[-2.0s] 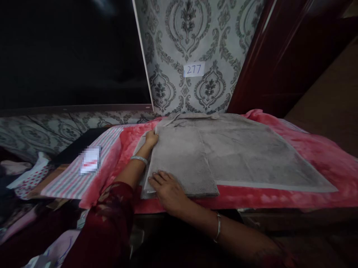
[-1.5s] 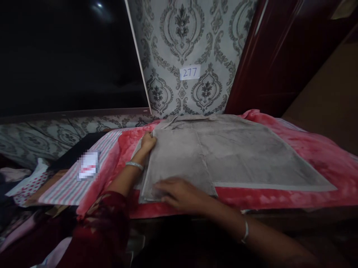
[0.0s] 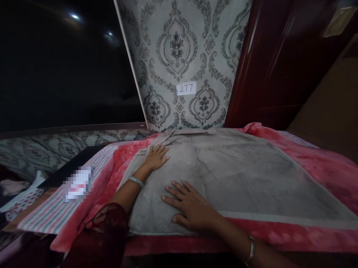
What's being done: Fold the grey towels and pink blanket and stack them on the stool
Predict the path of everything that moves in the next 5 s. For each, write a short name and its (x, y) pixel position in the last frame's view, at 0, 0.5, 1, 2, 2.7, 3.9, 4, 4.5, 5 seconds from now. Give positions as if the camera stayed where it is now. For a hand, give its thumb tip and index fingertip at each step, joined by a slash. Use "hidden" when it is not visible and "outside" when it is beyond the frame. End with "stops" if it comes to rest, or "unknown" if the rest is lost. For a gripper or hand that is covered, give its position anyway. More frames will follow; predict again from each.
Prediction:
left hand: (169, 157)/(169, 149) (165, 161)/(165, 152) (165, 178)/(169, 165) (189, 232)/(194, 197) (161, 196)/(170, 190) (163, 168)/(166, 158) (161, 170)/(164, 159) (170, 163)/(173, 155) (191, 164)/(194, 156)
right hand: (170, 224)/(162, 199) (171, 222)/(163, 199) outside/(161, 241) (182, 154)/(181, 147) (169, 210)/(159, 191) (146, 231)/(138, 208) (143, 247)/(132, 220) (178, 204)/(171, 189) (175, 211)/(169, 189)

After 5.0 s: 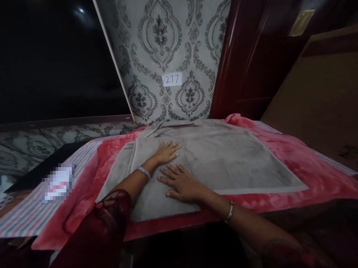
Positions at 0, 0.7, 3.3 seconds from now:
small folded grey towel: (162, 173) (162, 173) (159, 181)
left hand: (178, 155)/(181, 148) (172, 150)/(170, 143) (129, 190)/(128, 176)
right hand: (164, 198)/(157, 180) (165, 220)/(155, 197) (156, 150)/(154, 141)

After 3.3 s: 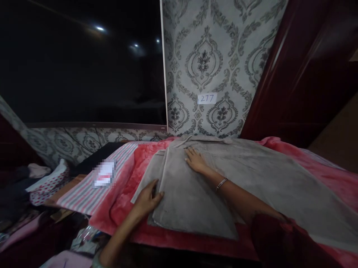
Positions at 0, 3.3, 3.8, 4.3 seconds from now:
small folded grey towel: (189, 190) (218, 158) (223, 188) (224, 196)
left hand: (162, 192)/(160, 178) (177, 155)/(188, 159) (197, 180)/(197, 178) (199, 183)/(197, 174)
right hand: (186, 159)/(185, 150) (229, 122)/(225, 119) (254, 181)/(244, 177) (256, 187)/(247, 176)

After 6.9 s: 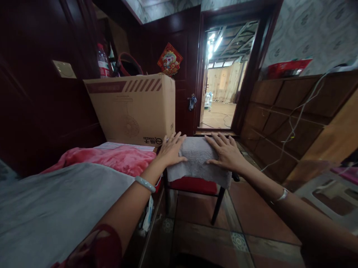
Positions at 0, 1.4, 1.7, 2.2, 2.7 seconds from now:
left hand: (185, 159)/(186, 136) (178, 155)/(185, 138) (174, 158)/(180, 137) unknown
right hand: (205, 158)/(205, 136) (218, 159)/(215, 140) (218, 159)/(215, 140) (218, 160)/(215, 140) (172, 198)/(161, 184)

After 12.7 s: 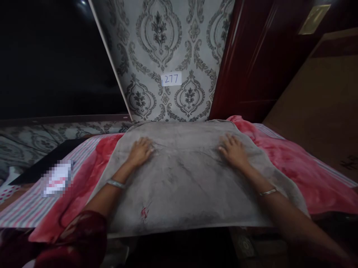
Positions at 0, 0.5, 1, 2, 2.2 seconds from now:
large grey towel: (187, 170) (186, 169) (182, 166) (179, 168) (177, 167)
left hand: (148, 151)/(149, 143) (153, 155)/(153, 147) (149, 151)/(151, 148) (150, 145)/(153, 147) (150, 143)/(151, 146)
right hand: (223, 148)/(223, 139) (242, 161)/(245, 154) (247, 156)/(244, 148) (207, 150)/(204, 146) (203, 150)/(200, 145)

